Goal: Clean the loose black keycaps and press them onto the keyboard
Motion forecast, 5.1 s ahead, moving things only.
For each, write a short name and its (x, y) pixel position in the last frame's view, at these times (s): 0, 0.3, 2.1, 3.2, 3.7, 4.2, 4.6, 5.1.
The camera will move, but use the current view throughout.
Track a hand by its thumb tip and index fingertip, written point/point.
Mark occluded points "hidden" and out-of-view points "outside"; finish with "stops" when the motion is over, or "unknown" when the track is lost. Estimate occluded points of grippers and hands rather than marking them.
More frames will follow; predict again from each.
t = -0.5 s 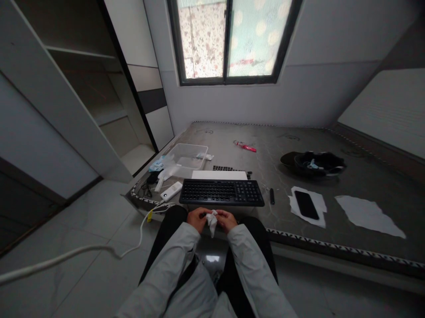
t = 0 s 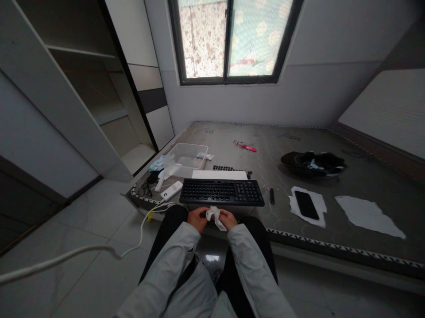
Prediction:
right hand: (214, 215)/(215, 213) (216, 213)/(216, 212) (215, 215)/(214, 212) (214, 214)/(214, 213) (214, 214)/(214, 212) (219, 211)/(219, 202) (215, 213)/(213, 206) (215, 213)/(213, 207)

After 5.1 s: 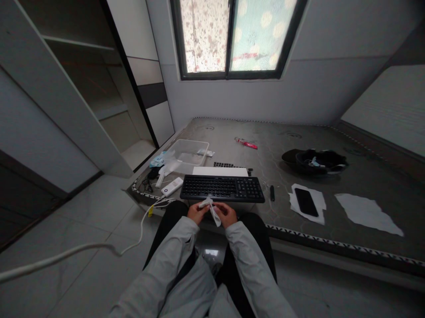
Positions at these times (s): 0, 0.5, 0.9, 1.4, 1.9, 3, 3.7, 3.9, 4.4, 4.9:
white cleaning wipe: (211, 207) (210, 209) (212, 208) (207, 203) (201, 203) stops
black keycap: hidden hidden (219, 201) (220, 196) (218, 194) (214, 176) (213, 177) (212, 177) hidden hidden
left hand: (210, 206)/(210, 203) (210, 208)/(210, 205) (210, 206)/(210, 204) (205, 201)/(207, 201) (199, 201)/(201, 198) stops
right hand: (215, 209)/(213, 203) (212, 211)/(214, 208) (219, 204)/(222, 205) (220, 200)/(221, 198) (218, 196)/(221, 194) (214, 177)/(214, 176) (213, 179)/(213, 177) (212, 179)/(212, 177) (211, 181)/(209, 179) (212, 182)/(209, 179)

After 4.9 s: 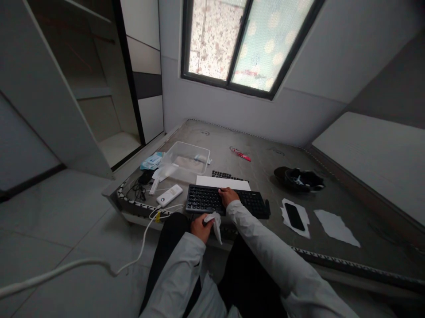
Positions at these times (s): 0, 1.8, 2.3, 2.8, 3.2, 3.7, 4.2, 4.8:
white cleaning wipe: (215, 223) hidden hidden (225, 215) (218, 213) (222, 218) (223, 216) (226, 222)
black keycap: hidden hidden (231, 173) (236, 167) (236, 179) (232, 215) (229, 220) hidden
right hand: (221, 196)/(217, 192) (234, 172)/(234, 172) (231, 173)/(232, 173) (237, 166)/(237, 166) (237, 181)/(236, 178) (235, 217)/(232, 213) (231, 224)/(229, 218) (228, 229)/(227, 224)

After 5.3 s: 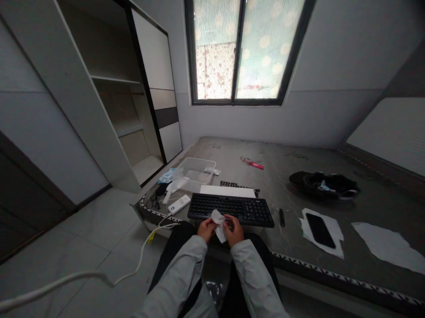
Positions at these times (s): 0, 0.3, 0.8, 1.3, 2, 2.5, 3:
white cleaning wipe: (218, 223) (221, 225) (219, 233) (220, 228) stops
left hand: (218, 222)/(218, 218) (220, 223)/(219, 219) (219, 224)/(218, 223) (221, 227)/(220, 224) (220, 222)/(220, 221) (221, 224)/(221, 222) (224, 228)/(224, 227)
right hand: (225, 224)/(224, 216) (223, 224)/(223, 220) (221, 230)/(221, 223) (223, 228)/(220, 225) (222, 227)/(221, 222) (221, 229)/(221, 225) (224, 227)/(223, 228)

